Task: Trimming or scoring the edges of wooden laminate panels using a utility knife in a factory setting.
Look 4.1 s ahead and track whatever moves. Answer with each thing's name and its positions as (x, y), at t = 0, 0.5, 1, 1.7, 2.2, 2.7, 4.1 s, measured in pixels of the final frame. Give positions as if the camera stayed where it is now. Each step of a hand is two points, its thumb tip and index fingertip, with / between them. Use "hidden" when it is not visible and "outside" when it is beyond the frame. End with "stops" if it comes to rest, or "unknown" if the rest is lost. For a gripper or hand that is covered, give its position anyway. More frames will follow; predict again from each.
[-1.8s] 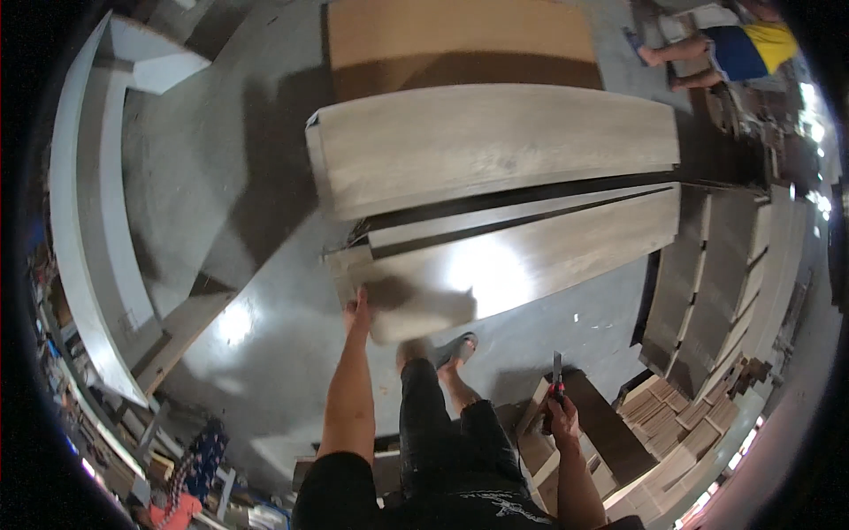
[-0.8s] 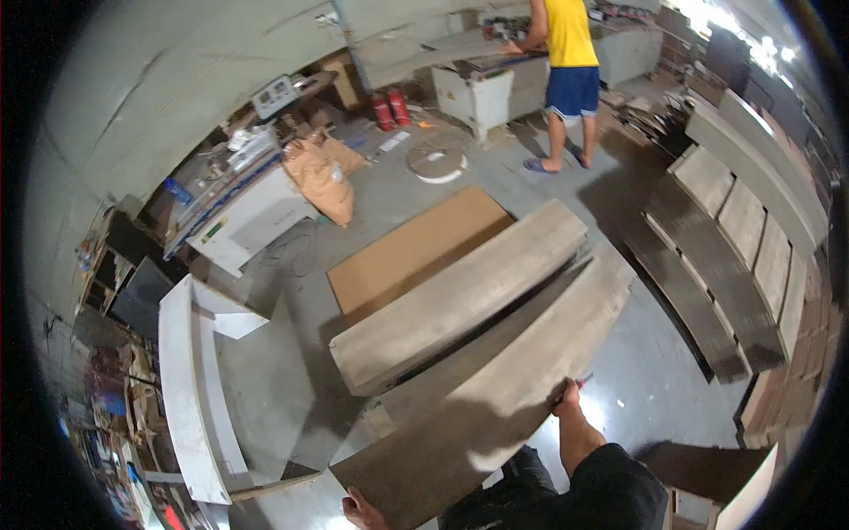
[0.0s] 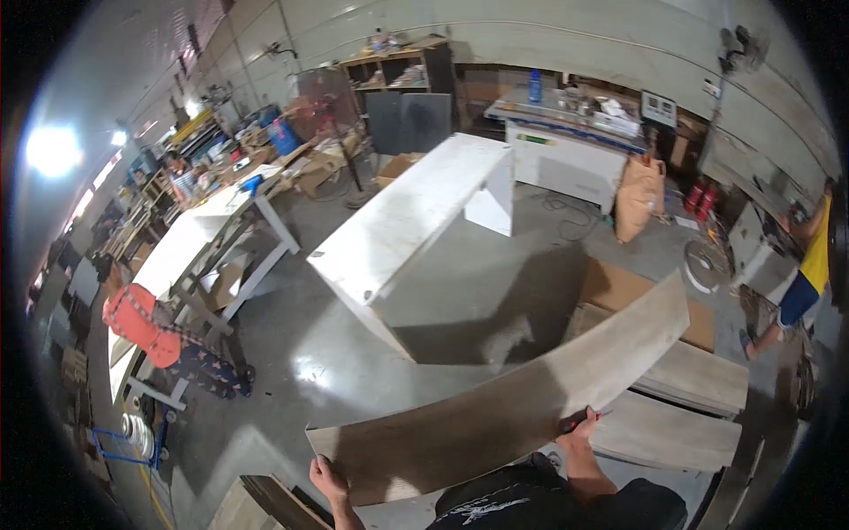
long wood-grain laminate panel: (544, 396) (443, 301) (414, 241) (408, 222) (405, 222) (399, 212) (370, 252)
red and black utility knife: (580, 417) (490, 320) (457, 259) (431, 311) (397, 353) (345, 379) (307, 298)
left hand: (321, 454)/(329, 468) (305, 448)/(319, 458) (310, 380)/(321, 383) (323, 318)/(313, 315) (311, 317)/(329, 304) (319, 306)/(339, 294) (358, 278)/(371, 269)
right hand: (590, 405)/(575, 398) (485, 306)/(475, 308) (449, 245)/(445, 253) (440, 298)/(433, 306) (403, 351)/(394, 351) (356, 376)/(348, 375) (303, 295)/(310, 301)

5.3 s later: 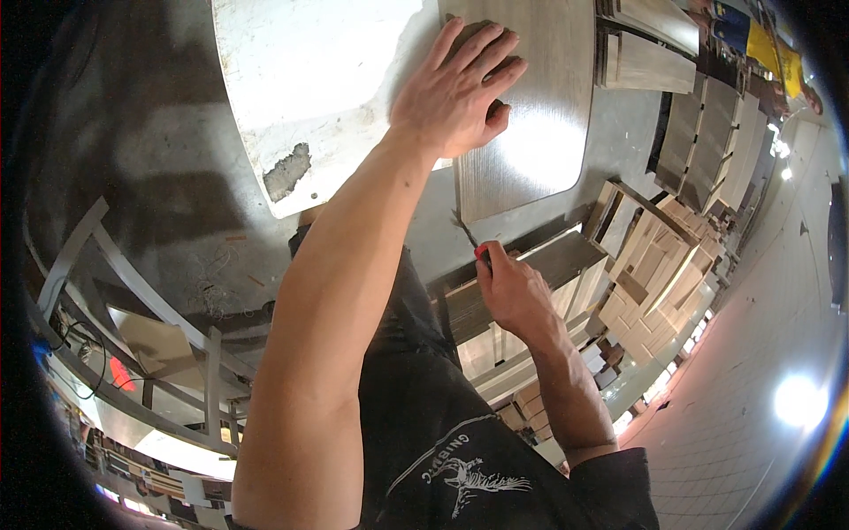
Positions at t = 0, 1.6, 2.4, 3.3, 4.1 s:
red and black utility knife: (480, 250) (498, 234) (443, 236) (459, 231) (528, 209)
left hand: (502, 103)/(518, 61) (498, 104)/(519, 62) (514, 76)/(539, 38) (513, 77)/(535, 34) (509, 75)/(533, 31)
right hand: (482, 262)/(490, 253) (471, 235)/(479, 240) (436, 243)/(449, 236) (449, 236)/(467, 233) (529, 208)/(525, 211)

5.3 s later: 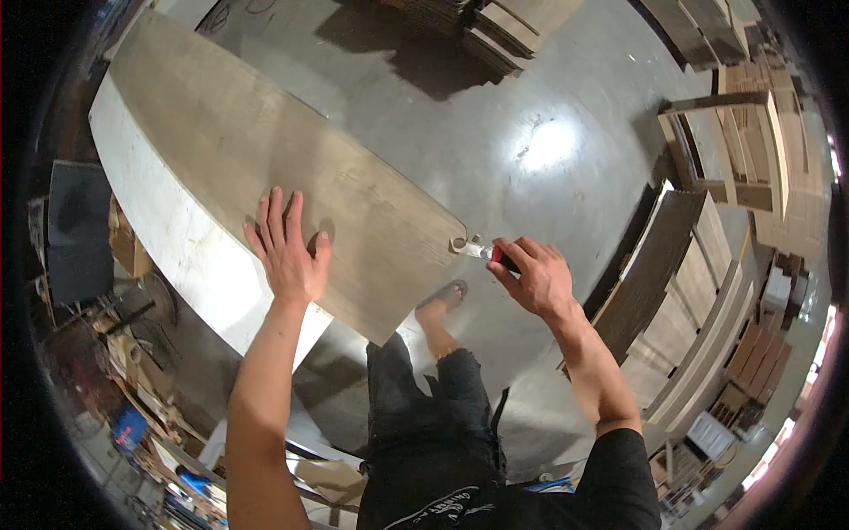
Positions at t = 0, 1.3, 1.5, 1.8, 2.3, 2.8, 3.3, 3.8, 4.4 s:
red and black utility knife: (494, 253) (486, 255) (468, 272) (476, 257) (479, 265) (474, 273) (470, 206) (313, 90) (514, 212)
left hand: (317, 233)/(298, 191) (318, 230)/(298, 190) (318, 231)/(299, 190) (317, 231)/(298, 189) (317, 231)/(298, 190) (319, 232)/(297, 189) (325, 240)/(301, 193) (333, 246)/(305, 198) (318, 221)/(286, 189)
right hand: (490, 272)/(496, 255) (479, 266)/(489, 253) (470, 277)/(479, 262) (473, 267)/(484, 253) (473, 272)/(482, 261) (475, 277)/(482, 258) (468, 215)/(469, 189) (312, 102)/(327, 96) (514, 205)/(508, 205)

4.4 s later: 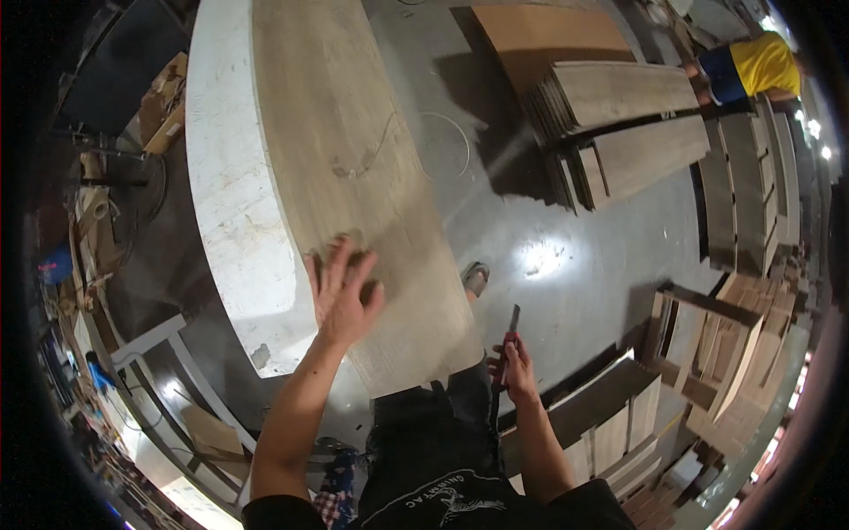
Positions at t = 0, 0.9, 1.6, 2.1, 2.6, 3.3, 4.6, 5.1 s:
red and black utility knife: (509, 342) (441, 182) outside outside outside outside outside outside
left hand: (373, 280)/(364, 242) (337, 220)/(298, 206) (339, 225)/(302, 214) (341, 235)/(308, 233) (358, 292)/(319, 294) outside outside outside
right hand: (513, 339)/(507, 333) (440, 189)/(442, 172) outside outside outside outside outside outside

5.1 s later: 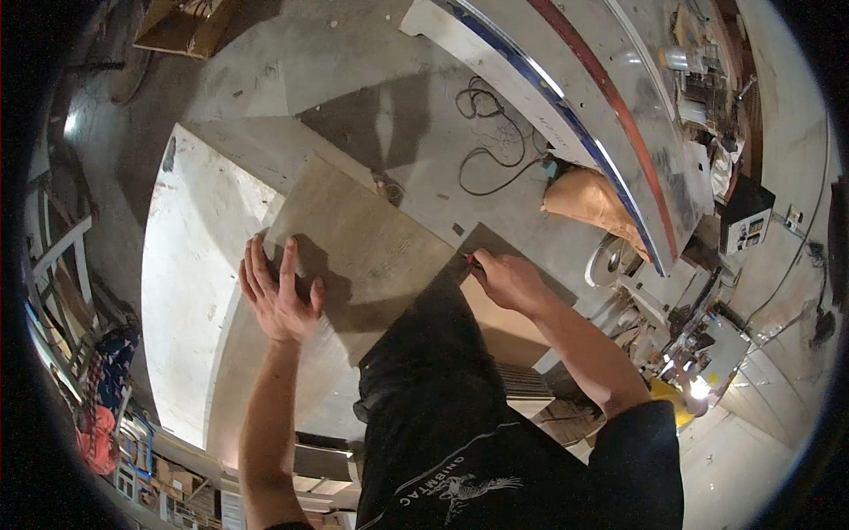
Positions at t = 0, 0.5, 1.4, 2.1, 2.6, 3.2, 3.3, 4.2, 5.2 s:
red and black utility knife: (471, 261) (489, 246) (507, 271) (444, 259) (458, 240) (372, 390) (358, 403) hidden hidden
left hand: (312, 275)/(288, 237) (314, 275)/(287, 236) (297, 265)/(281, 230) (298, 261)/(283, 228) (302, 258)/(287, 225) (317, 246)/(292, 211) (312, 251)/(287, 218) (253, 414)/(246, 404) unknown
right hand: (478, 270)/(483, 257) (481, 254)/(489, 243) (459, 226)/(466, 239) (460, 222)/(451, 213) (457, 244)/(462, 229) (331, 386)/(322, 381) (322, 398)/(310, 394) (359, 350)/(365, 336) (282, 446)/(279, 444)

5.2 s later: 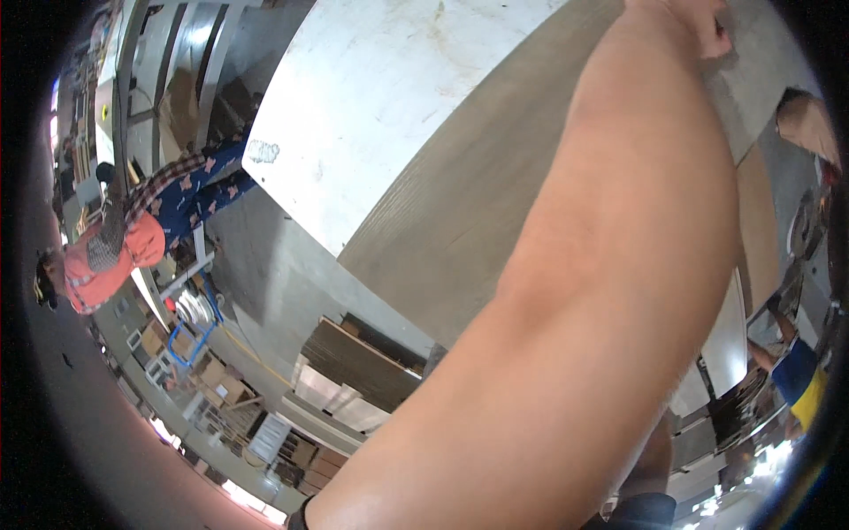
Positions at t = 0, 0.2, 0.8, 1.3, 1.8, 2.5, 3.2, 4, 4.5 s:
red and black utility knife: hidden (593, 331) (616, 320) (549, 368) (471, 374) (330, 313) (323, 299) (284, 353) (351, 388)
right hand: (631, 268)/(634, 254) (544, 325)/(539, 312) (558, 299)/(566, 283) (497, 344)/(503, 334) (451, 367)/(467, 360) (319, 269)/(330, 265) (311, 256)/(321, 244) (326, 354)/(336, 342) (347, 385)/(350, 373)

